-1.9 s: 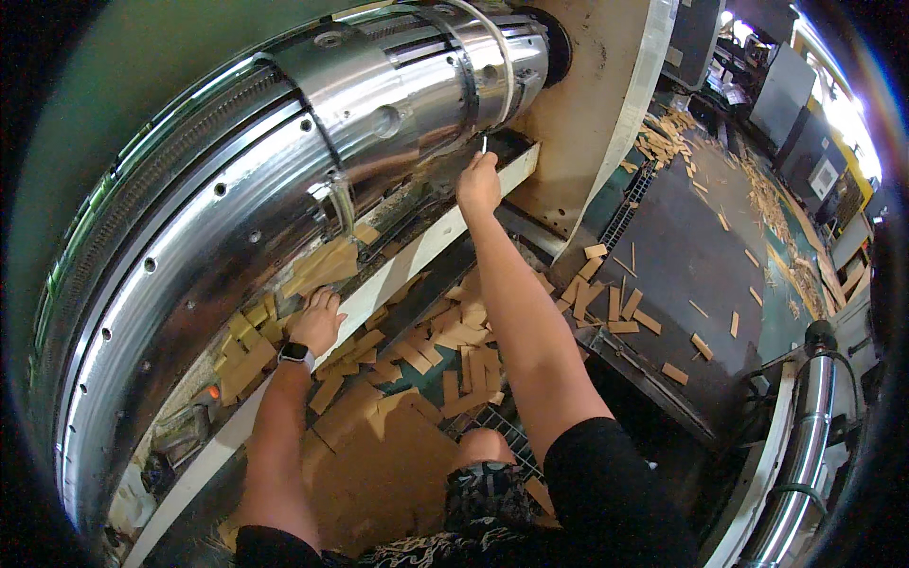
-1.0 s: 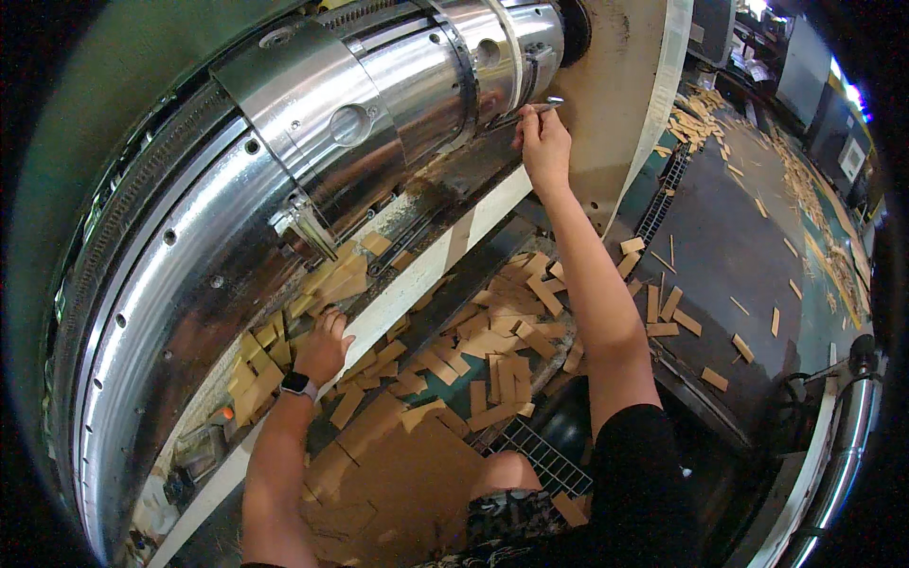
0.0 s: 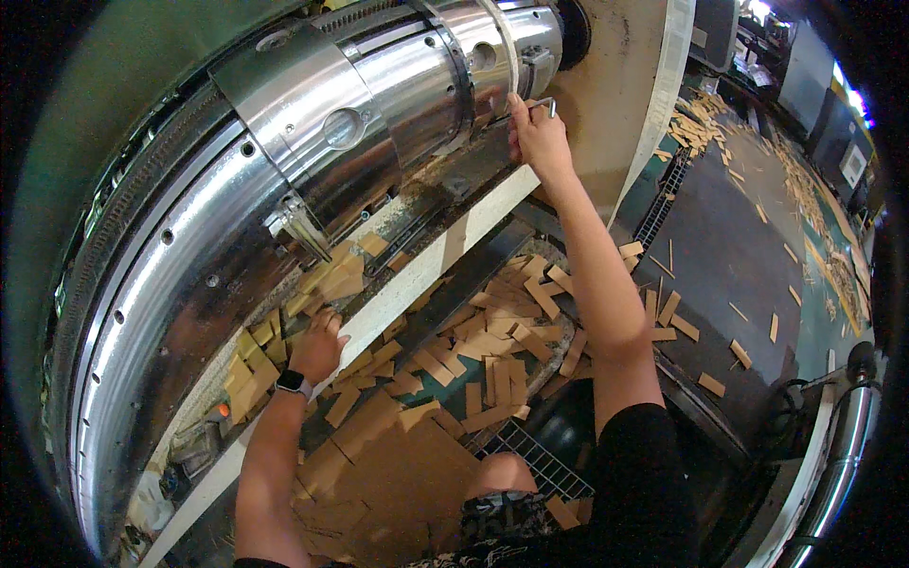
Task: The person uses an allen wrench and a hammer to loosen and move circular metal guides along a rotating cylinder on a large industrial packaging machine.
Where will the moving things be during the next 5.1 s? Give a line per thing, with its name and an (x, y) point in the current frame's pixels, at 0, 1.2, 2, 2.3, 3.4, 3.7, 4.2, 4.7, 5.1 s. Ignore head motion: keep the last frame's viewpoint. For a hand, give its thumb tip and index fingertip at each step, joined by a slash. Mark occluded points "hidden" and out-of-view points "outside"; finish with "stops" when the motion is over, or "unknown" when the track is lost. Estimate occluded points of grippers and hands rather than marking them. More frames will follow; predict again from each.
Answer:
silver allen wrench: (545, 105) (528, 113) (543, 90) (553, 106) (489, 90) (359, 210) hidden hidden hidden
wide metal guide ring with bracket: (310, 124) (310, 124) (310, 124) (310, 124) (353, 39) (205, 214) (91, 411) stops
narrow metal guide ring with white band: (484, 55) (484, 55) (484, 55) (484, 55) (484, 55) (484, 55) (484, 55) (511, 23) (527, 15)
left hand: (345, 338)/(336, 318) (347, 339)/(336, 317) (345, 337)/(336, 317) (348, 336)/(339, 318) (242, 445)/(226, 428) (243, 453)/(230, 437) (264, 432)/(250, 416) (280, 412)/(265, 398) (282, 415)/(268, 406)
right hand: (512, 100)/(516, 115) (531, 94)/(525, 123) (529, 85)/(518, 103) (509, 105)/(518, 114) (465, 52)/(446, 60) (358, 132)/(354, 131) (323, 145)/(317, 155) (532, 22)/(540, 32) (552, 17)/(562, 25)

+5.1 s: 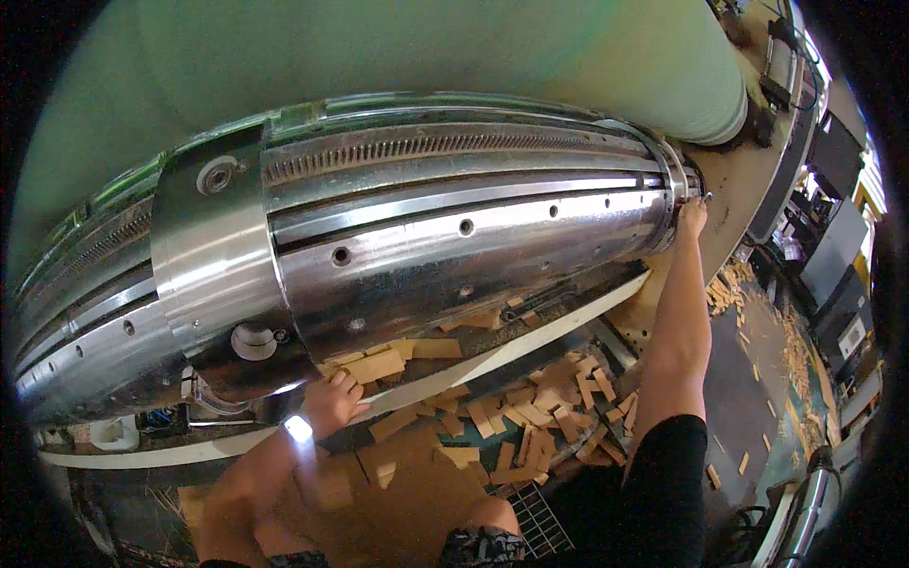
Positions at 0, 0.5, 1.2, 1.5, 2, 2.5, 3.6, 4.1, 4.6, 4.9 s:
silver allen wrench: hidden hidden (514, 390) (411, 411) (184, 528) (145, 538) hidden hidden hidden hidden
narrow metal guide ring with white band: (675, 185) (629, 192) (613, 269) hidden hidden hidden hidden hidden hidden hidden
left hand: (366, 408)/(354, 394) (370, 400)/(360, 383) (384, 394)/(369, 380) (392, 385)/(383, 370) (149, 491)/(158, 489) (135, 531)/(138, 528) unknown
right hand: (688, 193)/(688, 199) (661, 192)/(650, 199) (524, 372)/(511, 363) (430, 419)/(419, 405) (165, 506)/(157, 496) (178, 430)/(187, 419) (173, 436)/(184, 425) (186, 431)/(197, 418) (200, 426)/(217, 414) (219, 422)/(224, 418)

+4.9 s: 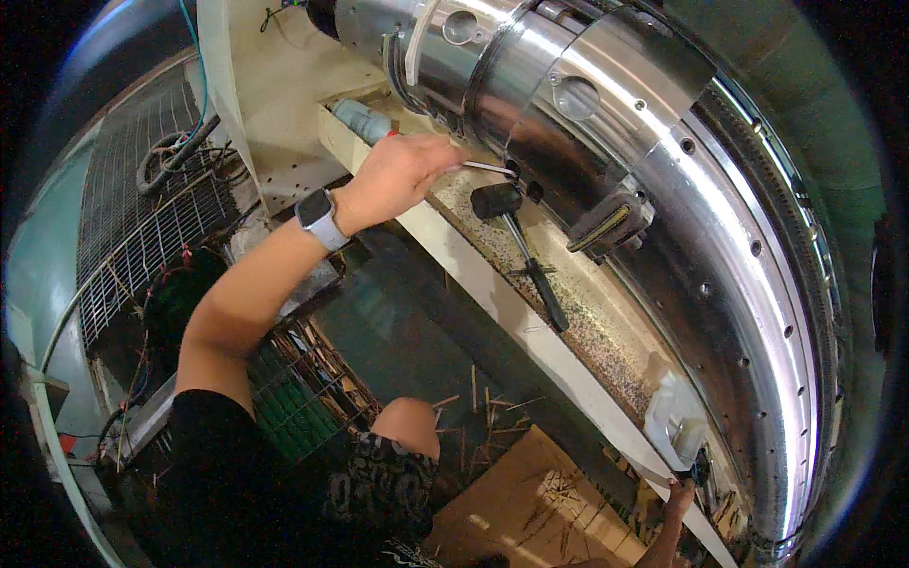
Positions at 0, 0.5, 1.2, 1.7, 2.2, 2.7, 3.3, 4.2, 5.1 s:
silver allen wrench: (486, 168) (489, 193) (446, 131) (484, 128) (471, 131) (488, 127) (492, 184) (501, 169) (487, 181)
left hand: (441, 168)/(454, 157) (475, 221)/(474, 222) (468, 161)/(474, 160) (490, 151)/(496, 148) (498, 149)/(476, 128) (508, 151)/(501, 147) (450, 202)/(461, 189) (455, 177)/(472, 162) (456, 201)/(463, 192)

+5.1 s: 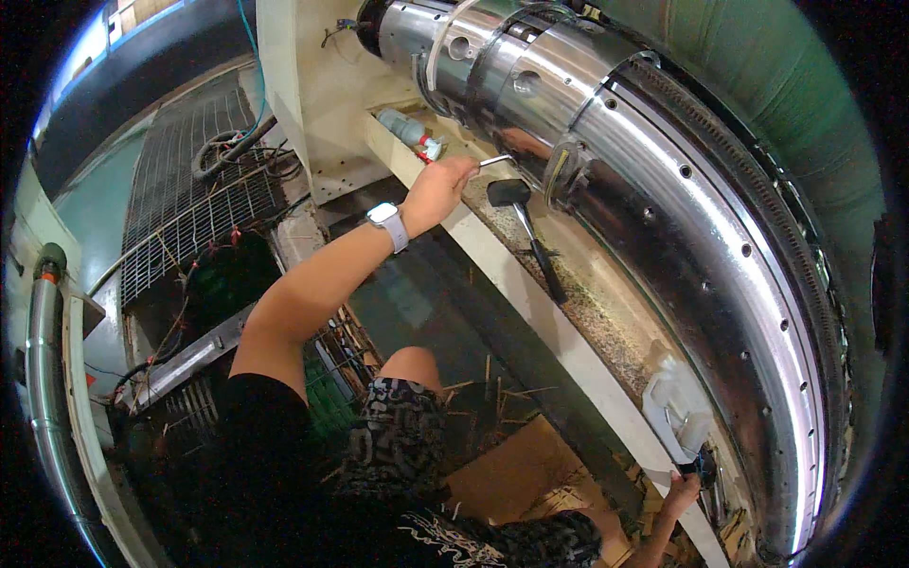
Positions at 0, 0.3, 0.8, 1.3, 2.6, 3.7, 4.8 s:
silver allen wrench: (491, 162) (499, 168) (501, 155) (502, 168) (497, 135) (496, 141) (442, 115)
left hand: (468, 176)/(474, 170) (471, 177)/(479, 169) (466, 161)/(482, 149) (470, 186)/(477, 177) (501, 145)/(509, 146) (524, 158)/(521, 156) (423, 127)/(420, 125)

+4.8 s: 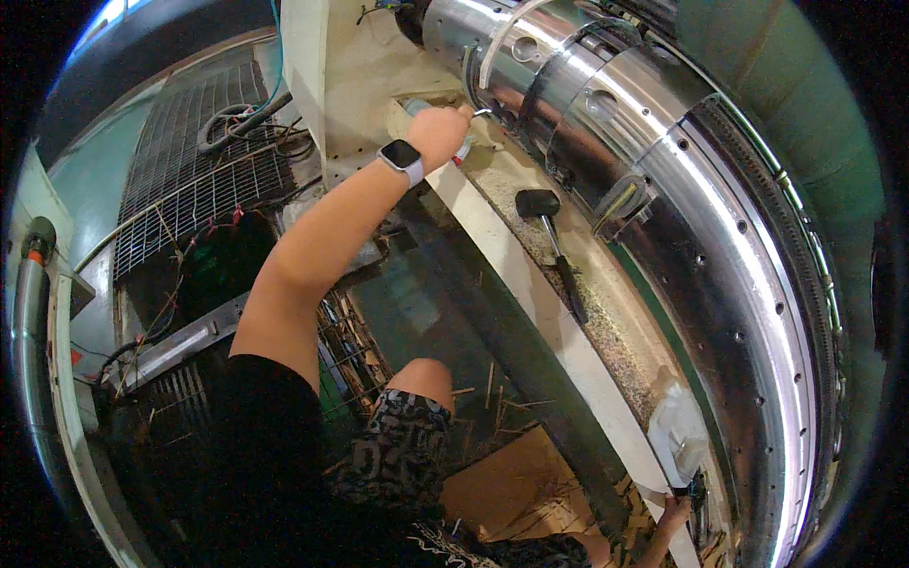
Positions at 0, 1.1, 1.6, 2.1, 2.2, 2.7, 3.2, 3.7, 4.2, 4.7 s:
silver allen wrench: (480, 114) (464, 97) (483, 108) (486, 98) (438, 87) (459, 87) (455, 82) (489, 100) (486, 139) (492, 123)
left hand: (459, 124)/(455, 121) (476, 103)/(485, 105) (493, 114)/(498, 115) (495, 108)/(494, 106) (469, 100)/(468, 99) (477, 97)/(479, 99) (491, 98)/(481, 102) (490, 96)/(484, 96) (461, 150)/(465, 143) (464, 132)/(468, 126)

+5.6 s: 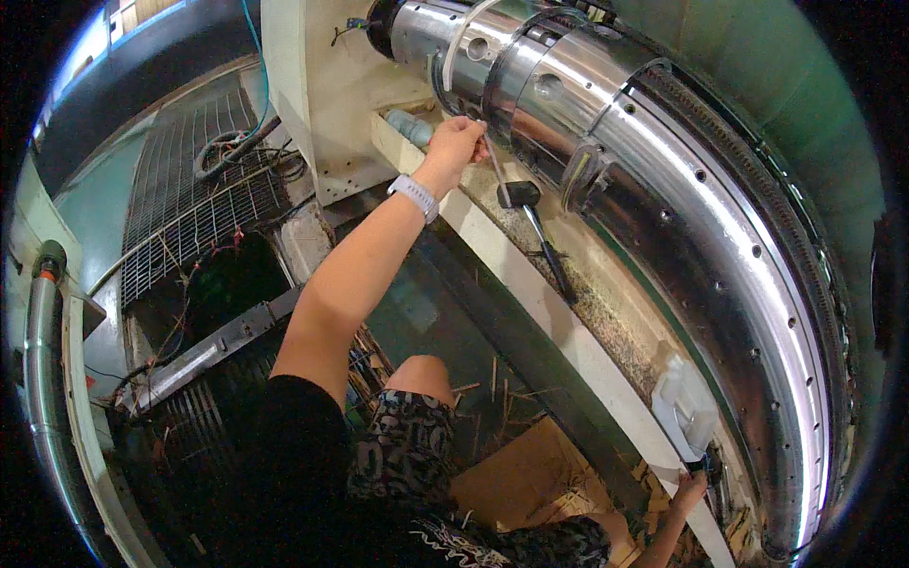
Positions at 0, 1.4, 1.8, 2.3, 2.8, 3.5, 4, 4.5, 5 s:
silver allen wrench: (496, 165) (465, 105) (457, 79) hidden hidden (453, 144) (488, 113) (502, 115) (564, 151)
wide metal guide ring with bracket: (571, 91) (571, 91) (571, 91) (571, 91) (571, 91) (571, 91) (535, 122) (550, 114) (585, 164)
left hand: (478, 120)/(480, 128) (458, 79)/(462, 86) (452, 82)/(463, 92) (519, 102)/(514, 103) (443, 67)/(452, 74) (458, 148)/(459, 145) (473, 122)/(486, 99) (485, 116)/(488, 104) (542, 156)/(544, 139)
right hand: (685, 472)/(693, 473) (687, 471)/(694, 477) (683, 472)/(692, 478) (670, 481)/(684, 483) (665, 458)/(678, 464) (631, 484)/(643, 478) (513, 55)/(515, 41) (507, 58)/(515, 61) (561, 88)/(575, 94)

